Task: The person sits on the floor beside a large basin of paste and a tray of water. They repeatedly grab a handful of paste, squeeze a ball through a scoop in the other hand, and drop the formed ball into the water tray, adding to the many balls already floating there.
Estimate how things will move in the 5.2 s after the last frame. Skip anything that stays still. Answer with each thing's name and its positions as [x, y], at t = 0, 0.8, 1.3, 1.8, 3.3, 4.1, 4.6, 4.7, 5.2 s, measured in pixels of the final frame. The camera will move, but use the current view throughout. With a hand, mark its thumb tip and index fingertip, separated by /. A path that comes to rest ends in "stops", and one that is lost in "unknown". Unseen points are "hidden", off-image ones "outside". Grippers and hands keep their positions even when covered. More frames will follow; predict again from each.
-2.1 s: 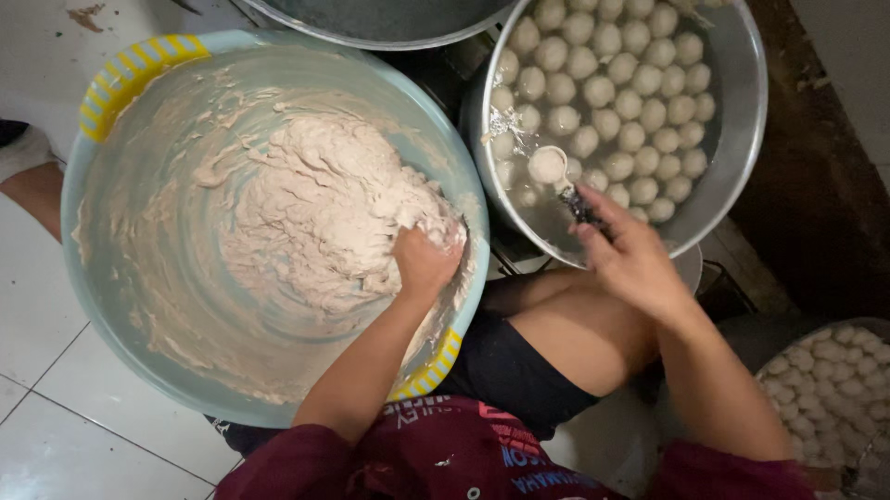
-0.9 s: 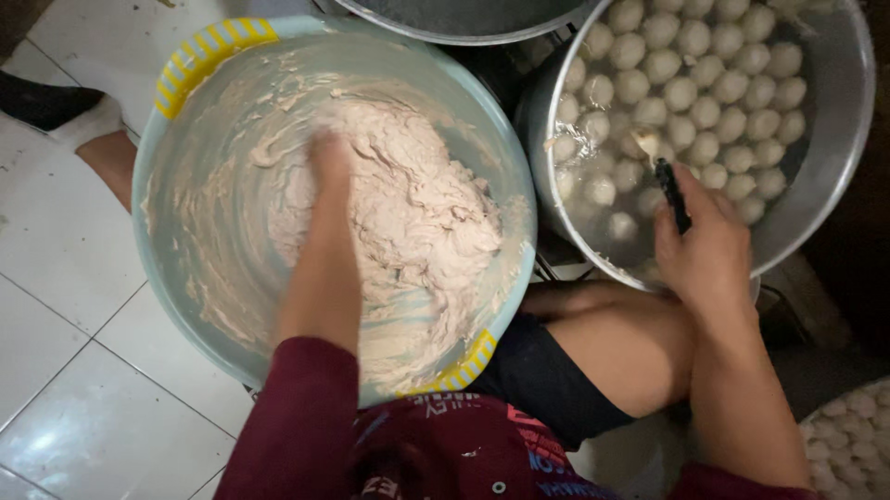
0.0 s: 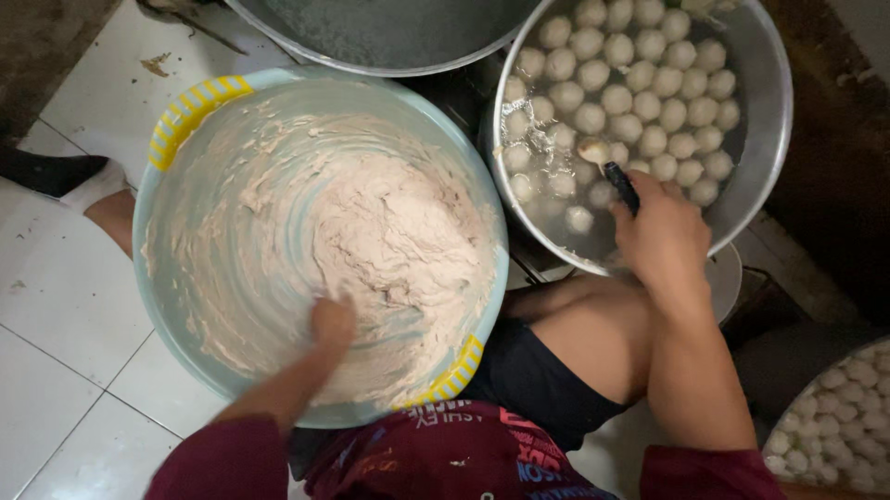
white scoop with black handle: [610, 169] [522, 270] [569, 226] [520, 268] [525, 259] [513, 271] [561, 204] [571, 191] [583, 210]
mound of pale pink paste: [394, 243] [381, 231] [382, 235] [377, 232] [375, 231] [373, 228] [387, 245] [389, 242] [372, 233]
left hand: [352, 281]/[339, 301] [504, 262]/[482, 254] [469, 241]/[458, 238] [506, 265]/[490, 258] [492, 258]/[483, 249] [510, 262]/[497, 257] [370, 243]/[354, 249] [394, 246]/[377, 246] [495, 237]/[481, 247]
right hand: [614, 204]/[628, 175] [549, 306]/[537, 266] [589, 264]/[584, 216] [543, 301]/[535, 258] [557, 287]/[536, 256] [540, 307]/[529, 264] [581, 239]/[568, 209] [585, 227]/[585, 191] [597, 246]/[589, 223]

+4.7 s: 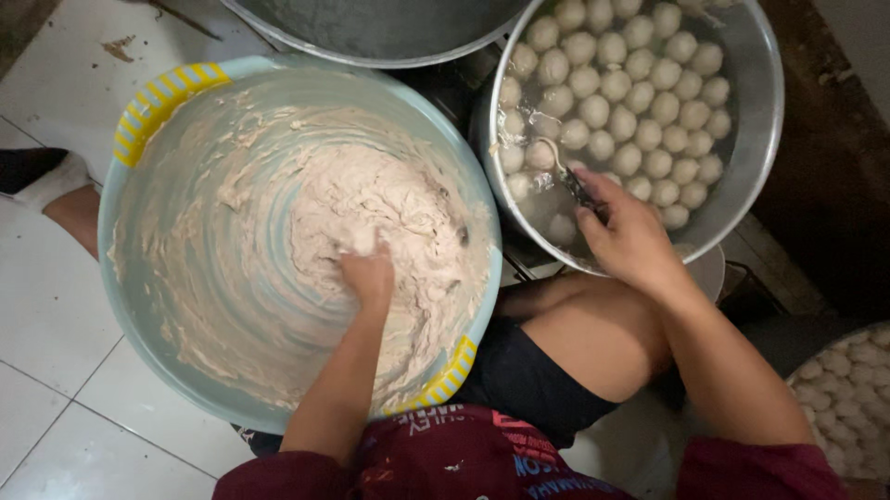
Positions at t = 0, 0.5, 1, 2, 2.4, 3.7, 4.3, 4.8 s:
white scoop with black handle: [569, 178] [583, 199] [530, 248] [511, 267] [572, 177] [605, 196] [514, 266] [579, 163]
mound of pale pink paste: [378, 229] [363, 221] [365, 221] [362, 221] [374, 225] [362, 223] [357, 223] [369, 222]
left hand: [383, 233]/[365, 232] [492, 226]/[477, 236] [484, 232]/[452, 235] [481, 250]/[460, 251] [438, 247]/[419, 244] [473, 228]/[463, 238] [484, 242]/[465, 232] [470, 233]/[451, 226]
right hand: [583, 216]/[583, 178] [598, 236]/[589, 212] [563, 282]/[545, 247] [538, 298]/[520, 261] [584, 219]/[584, 175] [612, 237]/[614, 199] [547, 293]/[525, 263] [589, 201]/[602, 165]

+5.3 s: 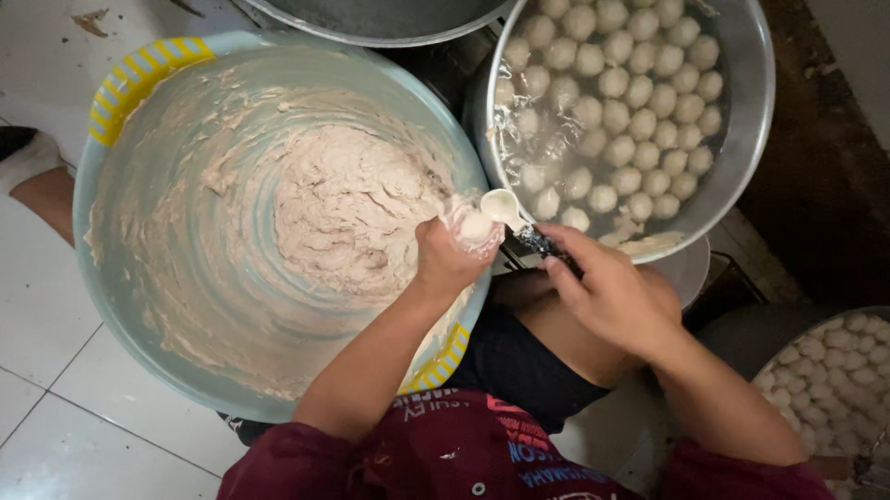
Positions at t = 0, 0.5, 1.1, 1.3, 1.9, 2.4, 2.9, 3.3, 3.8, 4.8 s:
white scoop with black handle: [523, 229] [562, 190] [511, 244] [514, 238] [573, 205] [505, 244] [573, 145] [545, 220] [540, 205] [512, 236]
left hand: [498, 226]/[486, 216] [462, 216]/[431, 224] [498, 229]/[489, 224] [480, 231]/[457, 225] [478, 224]/[467, 227] [471, 243]/[447, 234] [433, 219]/[396, 218] [496, 215]/[478, 211] [467, 217]/[438, 216] [468, 229]/[442, 214]
right hand: [552, 265]/[542, 231] [581, 231]/[574, 184] [535, 280]/[525, 237] [550, 266]/[529, 233] [586, 234]/[582, 196] [536, 272]/[515, 243] [582, 184]/[596, 146] [575, 246]/[562, 218] [564, 241]/[551, 201] [545, 268]/[523, 237]

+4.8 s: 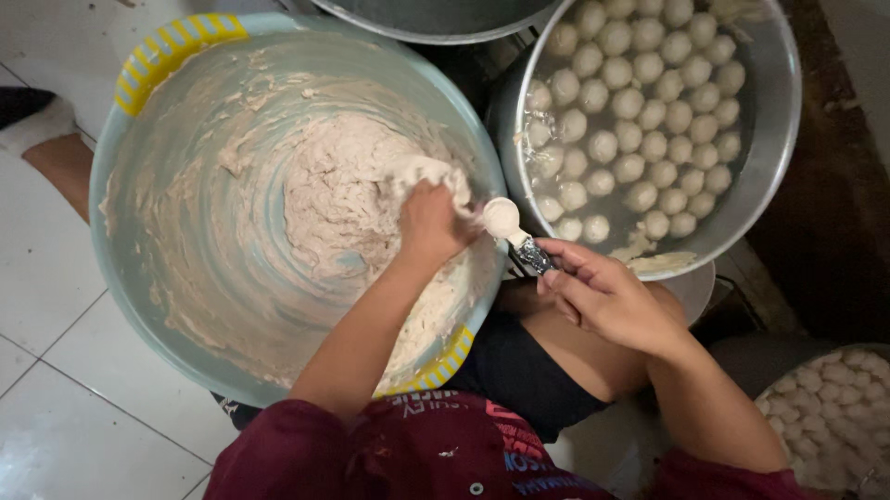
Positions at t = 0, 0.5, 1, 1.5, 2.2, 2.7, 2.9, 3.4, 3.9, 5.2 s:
white scoop with black handle: [523, 243] [547, 237] [503, 258] [585, 156] [523, 245] [604, 175] [612, 194] [521, 258] [689, 169] [649, 189]
mound of pale pink paste: [362, 199] [366, 200] [365, 199] [371, 203] [367, 202] [368, 202] [365, 204] [369, 205] [366, 200] [383, 209]
left hand: [477, 234]/[452, 217] [456, 218]/[448, 215] [494, 248]/[474, 238] [450, 224]/[424, 214] [509, 231]/[503, 224] [479, 227]/[467, 225] [489, 222]/[478, 225] [501, 247]/[492, 236] [462, 144]/[456, 144] [415, 287]/[391, 270]
right hand: [554, 278]/[533, 245] [560, 276]/[554, 240] [528, 287]/[514, 250] [590, 190]/[596, 152] [548, 275]/[537, 241] [614, 213]/[618, 174] [616, 233]/[616, 197] [547, 291]/[535, 253] [677, 214]/[696, 178] [647, 222]/[666, 189]

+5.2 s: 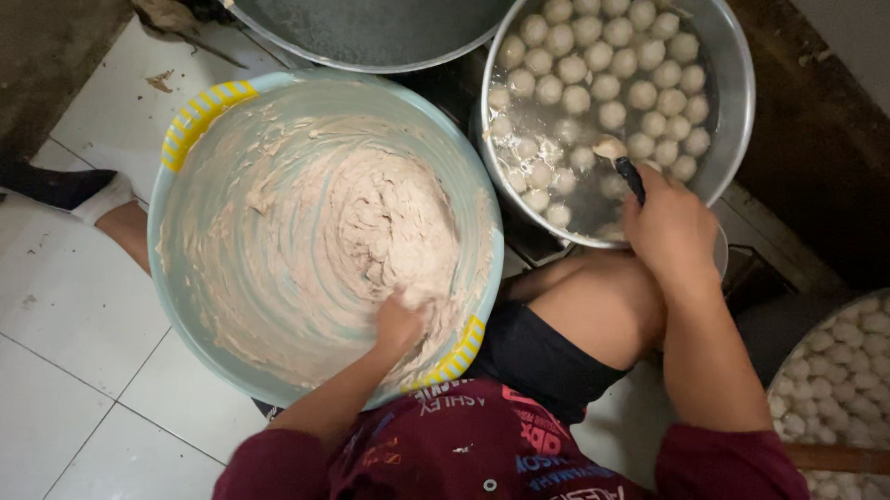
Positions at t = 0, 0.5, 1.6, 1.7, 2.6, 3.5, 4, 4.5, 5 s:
white scoop with black handle: [623, 165] [526, 261] [520, 257] [511, 262] [620, 176] [589, 196] [523, 255] [508, 273] [608, 178]
left hand: [430, 297]/[407, 285] [497, 256]/[475, 235] [502, 253]/[481, 245] [501, 262]/[486, 248] [486, 231]/[475, 240] [471, 243]/[455, 245] [509, 253]/[490, 239] [401, 290]/[380, 297] [470, 238]/[463, 239]
right hand: [628, 196]/[640, 163] [548, 287]/[537, 259] [539, 284]/[529, 245] [535, 294]/[522, 256] [617, 197]/[628, 168] [605, 229]/[604, 185] [543, 283]/[533, 243] [533, 290]/[517, 256] [620, 206]/[622, 171]

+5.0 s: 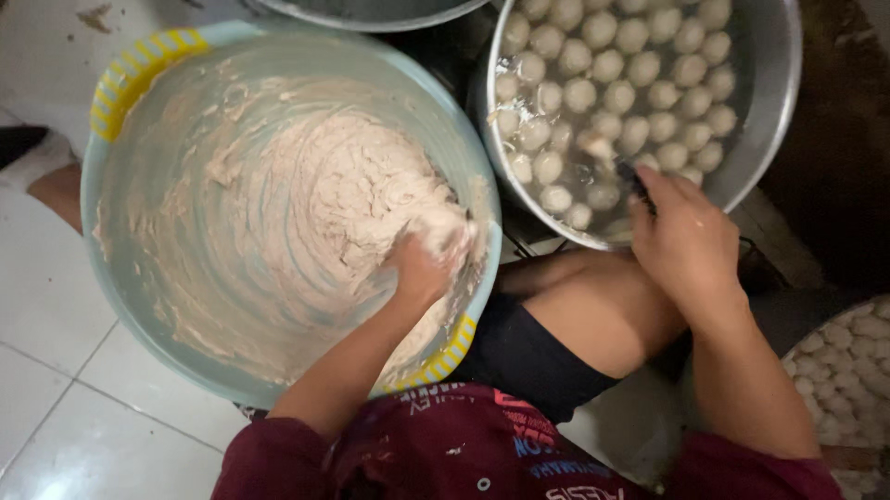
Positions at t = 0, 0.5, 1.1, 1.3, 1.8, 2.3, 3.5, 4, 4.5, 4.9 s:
white scoop with black handle: [622, 168] [520, 246] [625, 188] [555, 234] [518, 249] [615, 154] [627, 189] [517, 252] [610, 151] [630, 171]
left hand: [461, 221]/[454, 221] [502, 238]/[484, 227] [470, 221]/[459, 225] [489, 237]/[475, 229] [461, 213]/[436, 207] [479, 222]/[459, 230] [478, 222]/[464, 234] [504, 236]/[486, 221] [442, 199]/[407, 195] [492, 210]/[482, 214]
right hand: [632, 201]/[638, 161] [545, 283]/[535, 236] [628, 223]/[634, 181] [575, 262]/[574, 221] [549, 279]/[529, 250] [631, 190]/[644, 154] [626, 224]/[631, 185] [540, 281]/[525, 247] [617, 191]/[629, 149] [623, 206]/[635, 178]

